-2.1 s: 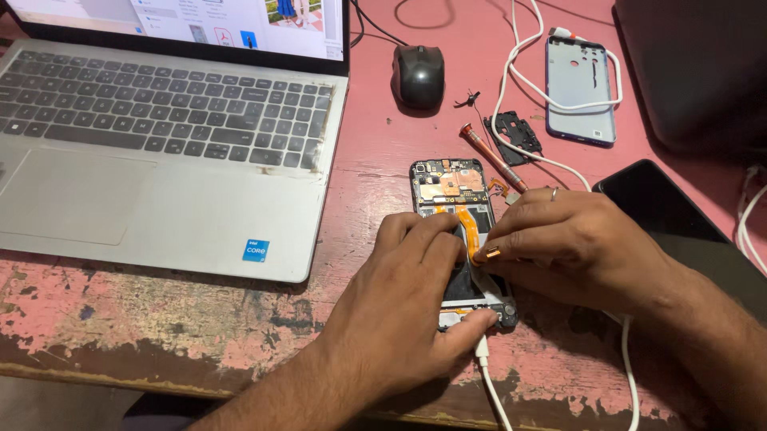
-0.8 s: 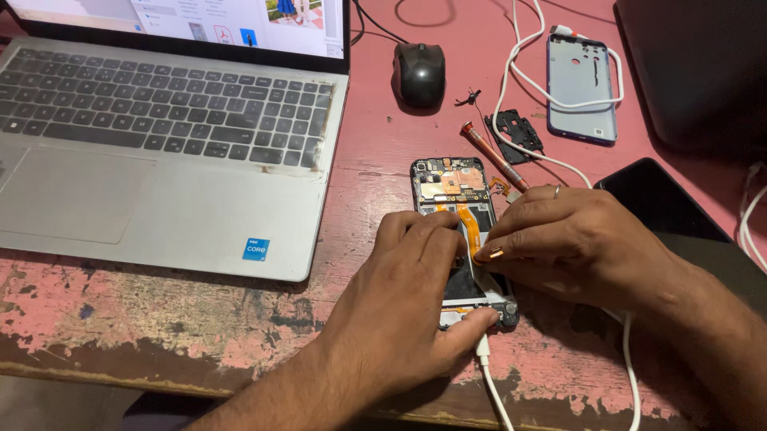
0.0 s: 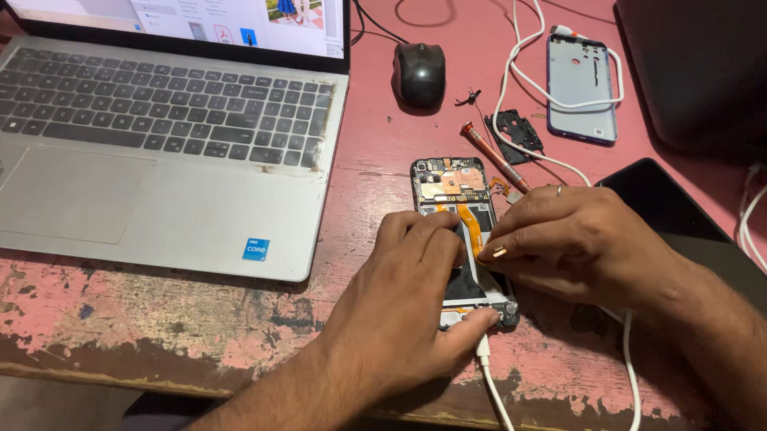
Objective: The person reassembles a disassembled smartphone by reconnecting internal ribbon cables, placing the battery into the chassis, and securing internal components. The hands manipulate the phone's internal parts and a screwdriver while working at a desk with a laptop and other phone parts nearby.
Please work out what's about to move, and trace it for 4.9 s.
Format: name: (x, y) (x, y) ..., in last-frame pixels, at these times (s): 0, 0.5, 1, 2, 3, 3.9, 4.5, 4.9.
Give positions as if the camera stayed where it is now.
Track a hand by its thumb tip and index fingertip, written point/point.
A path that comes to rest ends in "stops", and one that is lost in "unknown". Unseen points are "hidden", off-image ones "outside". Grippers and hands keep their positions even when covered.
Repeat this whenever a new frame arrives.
left hand: (488, 319)/(453, 245) (489, 319)/(454, 246) (489, 319)/(455, 244) (467, 196)/(466, 193) (457, 216)/(460, 181) (453, 199)/(461, 190) (451, 206)/(458, 193) (451, 206)/(456, 192)
right hand: (507, 275)/(486, 254) (506, 265)/(493, 239) (507, 260)/(489, 238) (503, 265)/(490, 246) (504, 270)/(490, 254) (507, 273)/(496, 256) (507, 274)/(490, 259) (507, 275)/(490, 257)

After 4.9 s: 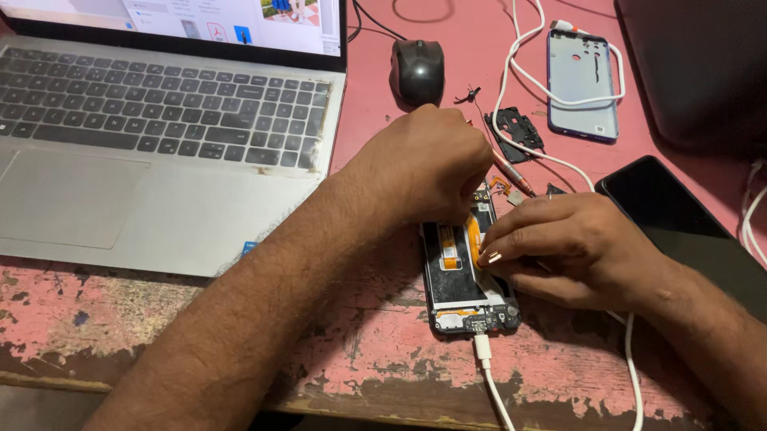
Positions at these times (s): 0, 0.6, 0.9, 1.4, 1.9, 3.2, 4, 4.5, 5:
left hand: (449, 205)/(455, 191) (450, 205)/(457, 191) (450, 201)/(459, 190) (447, 206)/(457, 192) (445, 200)/(451, 191) (448, 200)/(454, 192) (447, 195)/(449, 190) (436, 195)/(454, 188) (446, 187)/(456, 147)
right hand: (507, 275)/(489, 258) (513, 278)/(485, 263) (517, 304)/(488, 274) (516, 312)/(501, 297) (512, 314)/(489, 297) (533, 306)/(490, 265) (537, 291)/(487, 262) (528, 295)/(488, 261) (560, 281)/(526, 274)

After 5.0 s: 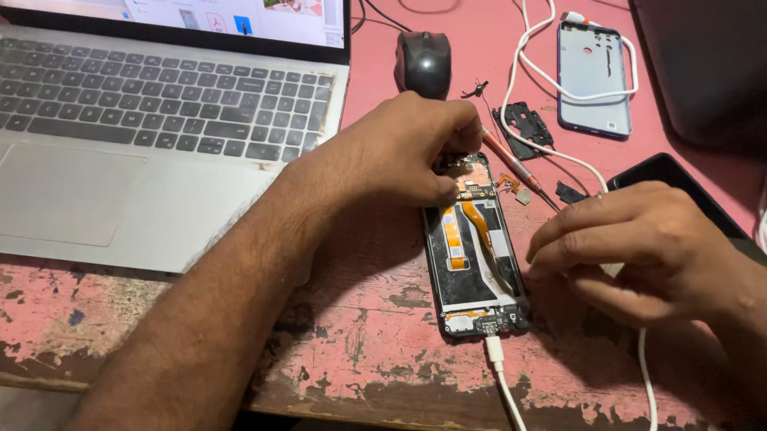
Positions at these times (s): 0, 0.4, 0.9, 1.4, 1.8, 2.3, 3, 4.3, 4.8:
long orange ribbon cable: (489, 245) (485, 253) (482, 242) (487, 251) (482, 253) (484, 256) (515, 197) (502, 236) (470, 168)
left hand: (450, 183)/(462, 143) (476, 239)/(465, 144) (479, 269)/(496, 124) (460, 210)/(482, 101) (443, 193)/(462, 105) (445, 191)/(458, 109) (445, 197)/(465, 130) (461, 180)/(465, 179) (476, 179)/(462, 178)
right hand: (566, 280)/(532, 274) (575, 320)/(526, 299) (568, 291)/(524, 280) (526, 234)/(500, 201) (472, 203)/(487, 165) (469, 178)/(476, 157) (542, 196)/(525, 184) (494, 210)/(510, 190) (496, 175)/(488, 162)

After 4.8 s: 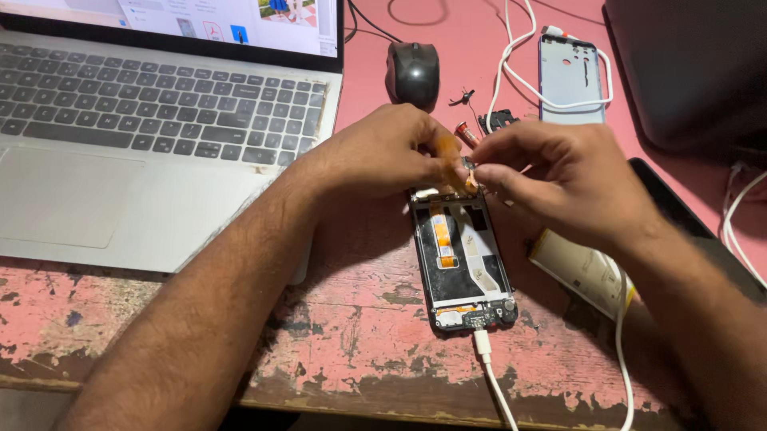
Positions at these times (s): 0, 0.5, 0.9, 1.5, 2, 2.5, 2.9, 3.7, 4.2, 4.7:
long orange ribbon cable: (459, 170) (488, 228) (477, 218) (475, 224) (469, 229) (492, 233) (490, 255) (476, 240) (462, 235) (475, 202)
left hand: (465, 180)/(451, 179) (442, 200)/(452, 159) stops
right hand: (483, 176)/(476, 164) (474, 196)/(469, 192) (464, 210)/(456, 196) (463, 211)/(458, 189) (463, 211)/(458, 189) (474, 218)/(461, 197) (474, 227)/(455, 198) (478, 227)/(451, 198) (482, 241)/(456, 210) (490, 225)/(455, 204)

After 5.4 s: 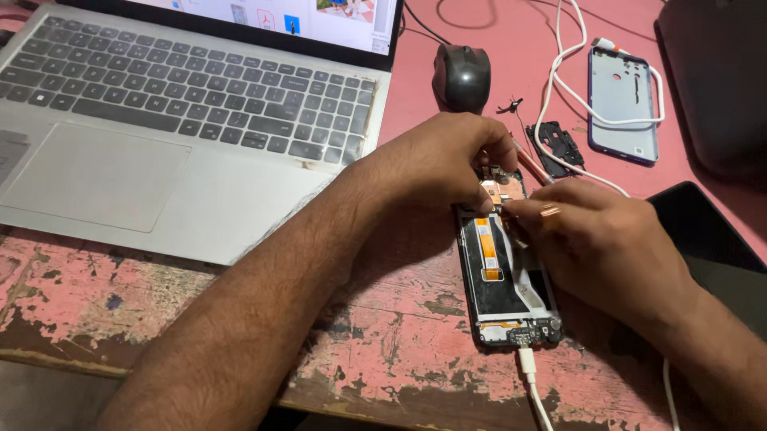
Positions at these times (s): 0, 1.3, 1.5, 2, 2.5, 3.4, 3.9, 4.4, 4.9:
long orange ribbon cable: (523, 237) (520, 244) (521, 244) (534, 224) (534, 243) (527, 259) (519, 240) (519, 255) (513, 253)
left hand: (490, 212)/(506, 167) (488, 212)/(504, 168) (486, 212)/(504, 168) (486, 210)/(503, 168) (491, 211)/(508, 167) (486, 210)/(512, 156) (493, 215)/(509, 144) (490, 208)/(505, 159) (502, 215)/(508, 158)
right hand: (523, 229)/(509, 209) (514, 226)/(507, 201) (512, 226)/(505, 203) (528, 230)/(502, 207) (536, 242)/(504, 209) (516, 221)/(513, 212) (562, 245)/(521, 222) (547, 324)/(526, 294) (554, 330)/(526, 291)

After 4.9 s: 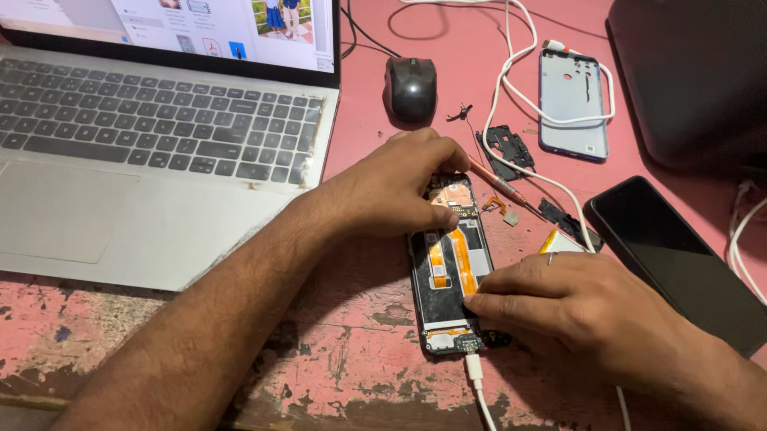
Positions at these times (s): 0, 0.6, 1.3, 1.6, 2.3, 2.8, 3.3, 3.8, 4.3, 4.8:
left hand: (453, 223)/(457, 166) (447, 222)/(457, 166) (455, 228)/(457, 159) (454, 227)/(458, 160) (449, 245)/(454, 131) (450, 256)/(459, 115) (462, 284)/(467, 115) (461, 292)/(466, 121) (460, 290)/(465, 121) (459, 283)/(464, 122)
right hand: (502, 336)/(471, 298) (507, 336)/(470, 300) (506, 338)/(466, 300) (517, 343)/(485, 312) (519, 340)/(481, 313) (520, 349)/(480, 313) (514, 342)/(478, 315) (512, 338)/(482, 309) (519, 341)/(482, 312) (523, 346)/(484, 313)

